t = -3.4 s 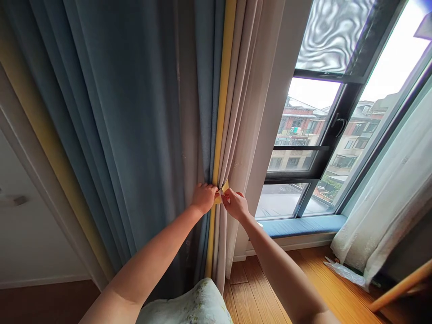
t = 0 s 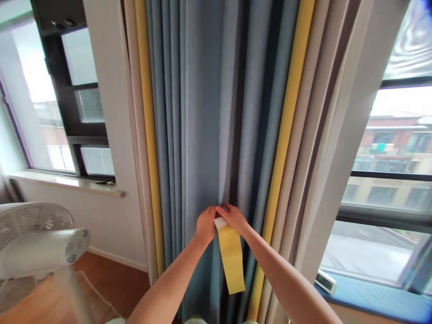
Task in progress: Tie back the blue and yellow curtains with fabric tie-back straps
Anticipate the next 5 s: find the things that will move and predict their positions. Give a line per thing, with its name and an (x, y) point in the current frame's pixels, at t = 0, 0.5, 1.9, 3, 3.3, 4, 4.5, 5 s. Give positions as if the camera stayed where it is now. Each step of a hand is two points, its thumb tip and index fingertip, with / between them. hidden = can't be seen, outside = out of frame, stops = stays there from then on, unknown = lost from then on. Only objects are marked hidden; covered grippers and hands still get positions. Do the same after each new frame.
yellow fabric tie-back strap: (232, 258) (236, 254) (227, 261) (227, 251) (224, 247) (228, 245) (227, 241) (225, 243)
wide blue, yellow and beige curtain: (189, 153) (194, 157) (195, 160) (195, 159) (197, 158) (200, 159) (199, 155) (200, 154)
left hand: (217, 215)/(219, 213) (199, 210)/(198, 202) (194, 206)/(185, 193) (180, 202)/(175, 194) (203, 216)/(206, 202) (182, 201)/(182, 197) (200, 215)/(205, 199) (177, 204)/(179, 202)

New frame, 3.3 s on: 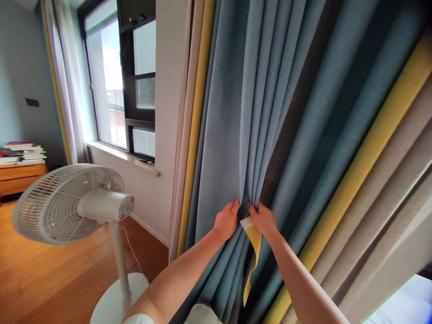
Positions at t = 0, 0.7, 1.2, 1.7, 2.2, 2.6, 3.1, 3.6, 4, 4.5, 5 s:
yellow fabric tie-back strap: (254, 252) (258, 252) (257, 247) (254, 248) (254, 257) (252, 246) (246, 242) (244, 249) (248, 246) (232, 244) (239, 245)
wide blue, yellow and beige curtain: (236, 153) (238, 154) (238, 150) (239, 149) (242, 150) (241, 146) (241, 138) (244, 146) (242, 148) (238, 149) (237, 147)
left hand: (234, 213)/(239, 200) (213, 194)/(213, 189) (231, 211)/(239, 197) (208, 195)/(209, 194) (237, 215)/(244, 201) (211, 199)/(207, 186) (216, 205)/(220, 202) (210, 203)/(204, 191) (202, 199)/(203, 200) (219, 217)/(227, 206) (192, 189)/(181, 182)
right hand: (250, 203)/(249, 203) (252, 202)/(252, 204) (250, 200)/(252, 203) (249, 203)/(252, 202) (246, 202)/(247, 202) (245, 200)/(250, 207) (240, 199)/(243, 206) (240, 201)/(245, 208) (238, 200)/(243, 208) (228, 198)/(235, 205) (232, 201)/(237, 208)

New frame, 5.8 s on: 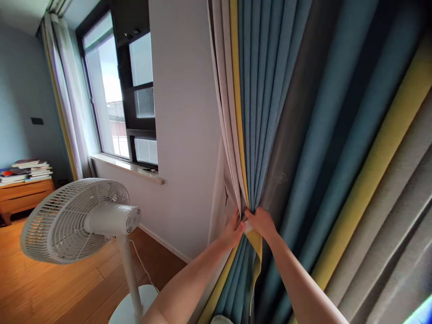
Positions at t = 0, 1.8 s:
yellow fabric tie-back strap: (257, 259) (288, 243)
wide blue, yellow and beige curtain: (250, 153) (203, 153)
sheer embroidered curtain: (283, 162) (268, 172)
left hand: (238, 216)/(242, 206) (192, 208)/(190, 205)
right hand: (246, 208)/(250, 214) (289, 197)/(287, 198)

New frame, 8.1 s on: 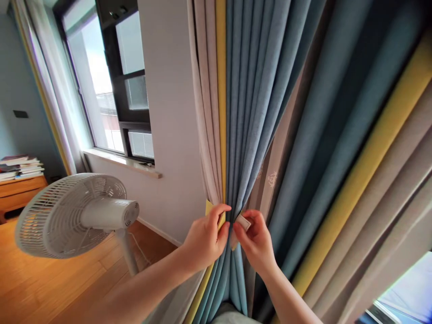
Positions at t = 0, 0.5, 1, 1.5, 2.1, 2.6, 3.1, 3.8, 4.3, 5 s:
yellow fabric tie-back strap: (219, 219) (231, 224) (241, 231) (236, 220) (236, 218) (238, 216) (232, 207) stops
wide blue, yellow and beige curtain: (233, 153) (237, 155) (248, 155) (246, 156) (246, 156) (246, 151) (242, 152) stops
left hand: (224, 222)/(226, 205) (224, 212)/(230, 212) (238, 215)/(235, 215) (241, 206)/(240, 208) (241, 208)/(240, 211) (244, 211)/(241, 208) (234, 223)/(243, 221) (241, 227)/(242, 226) (237, 214)/(238, 213) (215, 216)/(213, 213)
right hand: (238, 223)/(243, 217) (250, 233)/(242, 225) (249, 231)/(245, 232) (243, 217)/(242, 213) (241, 211)/(244, 210) (238, 216)/(238, 191) (240, 203)/(236, 204) (239, 203)/(240, 207) (235, 203)/(239, 207) (244, 198)/(240, 198)

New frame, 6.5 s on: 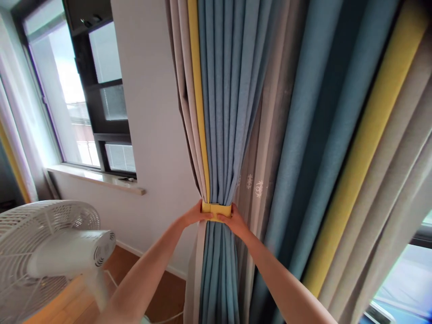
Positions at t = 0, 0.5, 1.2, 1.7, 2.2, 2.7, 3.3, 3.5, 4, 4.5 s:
narrow blue, yellow and beige curtain: (354, 171) (354, 171) (354, 171) (354, 171) (369, 170) (385, 171) (388, 185) (380, 185) (360, 184) (349, 185)
left hand: (213, 216)/(212, 201) (208, 204)/(215, 200) (211, 207)/(215, 205) (227, 214)/(232, 209) unknown
right hand: (220, 213)/(225, 201) (223, 211)/(218, 204) (210, 211)/(220, 209) (263, 229)/(260, 226) (304, 245)/(297, 235) (333, 249)/(323, 249) (328, 261)/(329, 249) (323, 250)/(334, 241) (292, 265)/(282, 254) (320, 259)/(317, 253)

